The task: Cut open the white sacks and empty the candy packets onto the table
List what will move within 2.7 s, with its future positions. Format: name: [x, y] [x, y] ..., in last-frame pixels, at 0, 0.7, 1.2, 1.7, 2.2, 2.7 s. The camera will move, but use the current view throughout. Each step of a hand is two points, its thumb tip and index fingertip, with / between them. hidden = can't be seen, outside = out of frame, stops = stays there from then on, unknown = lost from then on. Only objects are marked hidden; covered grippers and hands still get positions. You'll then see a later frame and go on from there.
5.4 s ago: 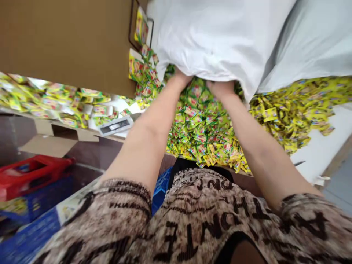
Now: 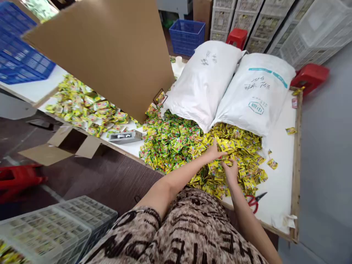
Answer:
heap of green candy packets: [173, 139] [179, 141] [168, 134] [172, 137] stops
heap of yellow candy packets: [234, 154] [224, 145] [224, 145] [224, 145] [224, 145] hidden
left hand: [225, 152]/[216, 139] [182, 114]/[181, 106] [183, 150]/[185, 135] [179, 168]/[179, 155] [163, 220]/[162, 213] [132, 245]/[132, 239]
right hand: [222, 161]/[228, 160] [191, 128]/[194, 120] [187, 150]/[187, 138] [187, 177]/[182, 168] [188, 168]/[184, 163] [156, 181]/[160, 176]

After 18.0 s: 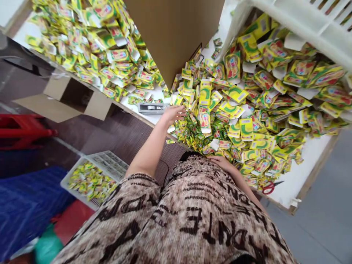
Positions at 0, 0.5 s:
left hand: [185, 106]/[184, 109] [173, 172]/[172, 175]
right hand: [209, 161]/[207, 159] [209, 138]/[208, 131]

